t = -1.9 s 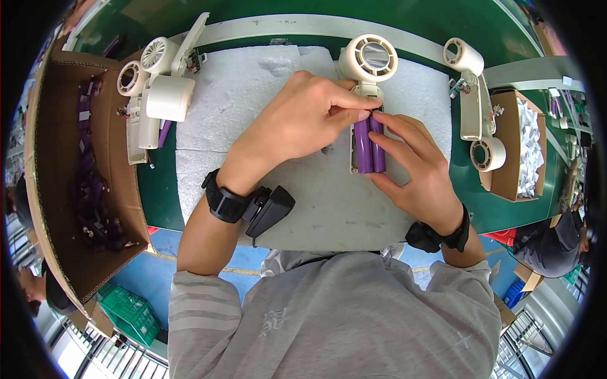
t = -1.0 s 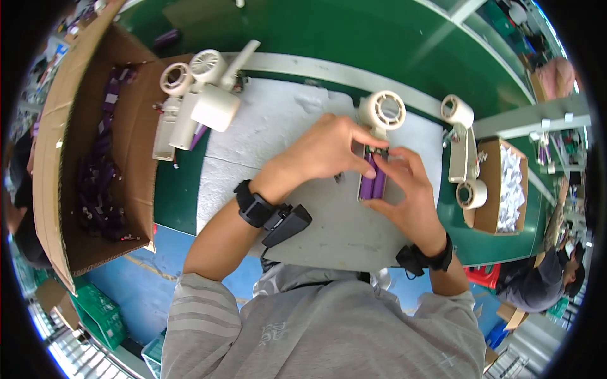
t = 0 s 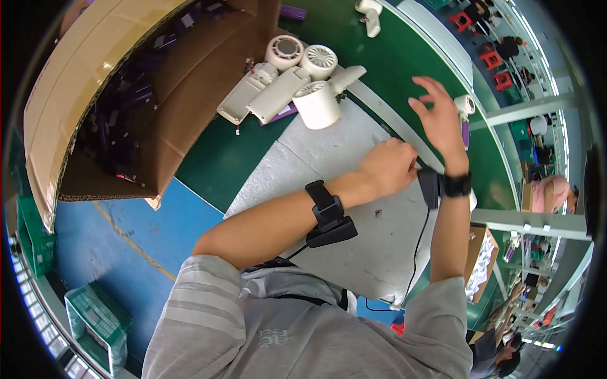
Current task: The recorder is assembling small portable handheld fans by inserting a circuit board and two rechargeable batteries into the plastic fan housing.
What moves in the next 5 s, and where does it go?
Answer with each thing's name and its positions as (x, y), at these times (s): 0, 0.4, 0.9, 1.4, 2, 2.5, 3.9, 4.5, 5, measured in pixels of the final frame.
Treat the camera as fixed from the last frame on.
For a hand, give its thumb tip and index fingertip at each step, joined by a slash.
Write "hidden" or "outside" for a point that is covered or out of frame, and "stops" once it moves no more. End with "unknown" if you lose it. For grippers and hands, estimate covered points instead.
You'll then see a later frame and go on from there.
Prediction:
cream handheld fan housing: (371, 15) (377, 21) (417, 114) (399, 212) (407, 207) (418, 202) (421, 202) (415, 201) (415, 201)
purple two-cell battery pack: (292, 12) (292, 12) (292, 12) (292, 12) (344, 29) (469, 229) (417, 228) (438, 225) (434, 225)
cream handheld fan with spoked grille: (317, 105) (317, 105) (317, 105) (317, 105) (355, 122) (334, 118) stops
left hand: (409, 173)/(407, 164) (411, 147)/(398, 153) (424, 130)/(411, 119) (407, 199)/(411, 189) (409, 200)/(415, 195) (409, 207)/(410, 197) (398, 210)/(405, 208) (396, 212)/(397, 204) (407, 204)/(403, 199)
right hand: (412, 103)/(415, 77) (391, 51)/(380, 35) (431, 153)/(430, 150) (408, 203)/(400, 191) (353, 41)/(354, 30) (471, 218)/(460, 192) (392, 216)/(400, 211) (415, 210)/(419, 201) (406, 212)/(410, 207)

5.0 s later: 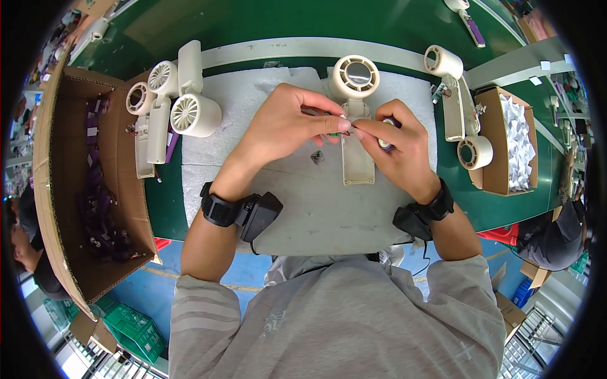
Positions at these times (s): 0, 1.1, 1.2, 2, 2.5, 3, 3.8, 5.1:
purple two-cell battery pack: (388, 135) (386, 139) (385, 139) (382, 136) (387, 130) (388, 129) (392, 123) (387, 127)
small green circuit board: (332, 131) (340, 112) (340, 113) (358, 119) (361, 115) (363, 116) (355, 115) (352, 121)
left hand: (347, 124)/(345, 119) (335, 130)/(347, 109) (336, 130)/(347, 109) (346, 130)/(358, 106) (343, 126)/(352, 109) (345, 127)/(353, 109) (347, 130)/(353, 110) (341, 133)/(366, 116)
right hand: (361, 131)/(359, 123) (357, 133)/(358, 127) (357, 133)/(358, 127) (356, 129)/(364, 104) (358, 128)/(366, 103) (358, 125)/(366, 102) (366, 119)/(371, 107) (362, 124)/(370, 105)

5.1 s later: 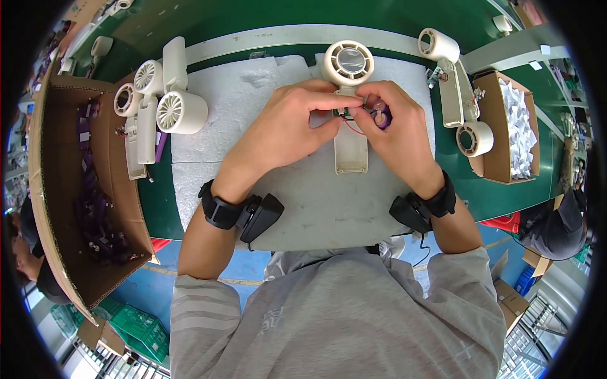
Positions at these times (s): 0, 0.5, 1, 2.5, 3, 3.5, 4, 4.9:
cream handheld fan housing: (349, 99) (333, 87) stops
purple two-cell battery pack: (380, 115) (381, 116) (376, 111) (377, 110) (376, 109) (382, 139) (379, 131) (343, 137)
small green circuit board: (343, 110) (337, 96) (336, 94) (337, 91) (338, 92) (339, 95) stops
left hand: (333, 123)/(358, 104) (321, 108)/(344, 87) (320, 105)/(341, 85) (328, 100)/(346, 80) (334, 104)/(347, 84) (336, 110)/(347, 88) (337, 109)/(340, 88) (330, 105)/(343, 86)
right hand: (355, 112)/(362, 93) (378, 130)/(369, 94) (385, 115)/(387, 107) (437, 97)/(435, 86) (390, 121)/(382, 83) (384, 133)/(356, 87) (395, 177)/(352, 93) (349, 166)/(340, 110)

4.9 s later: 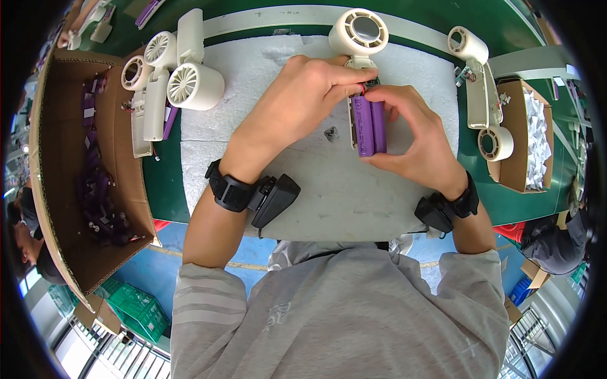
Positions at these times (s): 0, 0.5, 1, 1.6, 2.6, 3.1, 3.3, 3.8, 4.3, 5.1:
cream handheld fan housing: (361, 71) (363, 71) (363, 71) (363, 70) (378, 69) outside outside outside (485, 2) (485, 2)
purple two-cell battery pack: (369, 125) (370, 122) (369, 119) (367, 115) (383, 107) outside outside outside (480, 10) (480, 10)
cream handheld fan housing: hidden hidden hidden hidden outside outside outside outside hidden (388, 100)
left hand: (358, 91)/(372, 72) (344, 86)/(373, 73) (347, 88)/(372, 75) (359, 113)/(371, 81) (369, 109)/(382, 66) (364, 82)/(366, 48) (368, 79)/(367, 63) (387, 83)/(377, 79) (388, 60)/(380, 51) (410, 75)/(399, 44)
right hand: (371, 156)/(368, 97) (376, 153)/(369, 109) (371, 147)/(366, 105) (365, 144)/(372, 88) (373, 143)/(370, 91) outside outside outside unknown

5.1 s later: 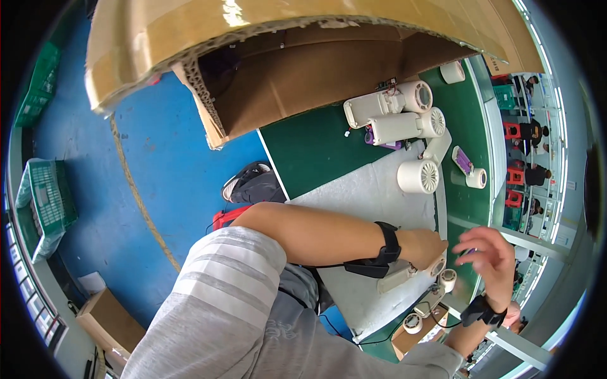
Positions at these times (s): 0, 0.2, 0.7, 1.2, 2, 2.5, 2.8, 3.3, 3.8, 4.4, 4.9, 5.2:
cream handheld fan housing: (414, 270) (404, 273) (405, 278) (413, 273) (418, 270) stops
purple two-cell battery pack: hidden hidden hidden (462, 302) (392, 324) (410, 307) (403, 287) (401, 287) (399, 286) (402, 288) (401, 287) (397, 289)
left hand: (424, 268)/(434, 252) (424, 273)/(438, 259) (422, 285)/(449, 270) (398, 280)/(437, 254) (403, 268)/(430, 250) (401, 267)/(405, 263) (399, 267)/(403, 263) (401, 262)/(408, 264) (400, 269)/(406, 267) (400, 269)/(407, 264) (399, 267)/(403, 266) (400, 268)/(403, 267)
right hand: (467, 266)/(467, 236) (370, 212)/(353, 172) (306, 50)/(304, 32) (511, 295)/(511, 281) (377, 320)/(401, 302) (398, 296)/(407, 289) (398, 270)/(409, 273) (396, 271)/(406, 275) (395, 271)/(404, 276) (399, 273)/(407, 275) (401, 274)/(406, 273) (395, 275)/(398, 275)

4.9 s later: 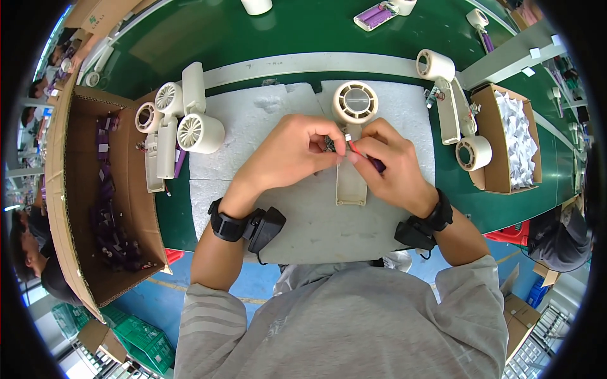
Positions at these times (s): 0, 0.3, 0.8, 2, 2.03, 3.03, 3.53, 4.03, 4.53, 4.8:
purple two-cell battery pack: (377, 164) (378, 169) (387, 158) (382, 160) (382, 160) (383, 160) (382, 164) (381, 152) stops
small green circuit board: (329, 144) (329, 143) (327, 156) (335, 137) (335, 137) (337, 137) (347, 137) (355, 140) (359, 139) (360, 140)
left hand: (337, 159)/(340, 152) (338, 159)/(342, 152) (345, 151)/(344, 149) (332, 157)/(346, 131) (333, 155)/(346, 129) (333, 159)/(341, 135) (337, 154)/(350, 132) (338, 149)/(351, 129) (341, 150)/(349, 134) (340, 150)/(349, 135)
right hand: (354, 156)/(356, 150) (354, 165)/(356, 160) (357, 157)/(364, 153) (354, 157)/(350, 149) (355, 157)/(351, 150) (356, 158)/(354, 152) (355, 160)/(354, 154) (355, 152)/(361, 129) (355, 149)/(358, 124) (354, 149)/(358, 124)

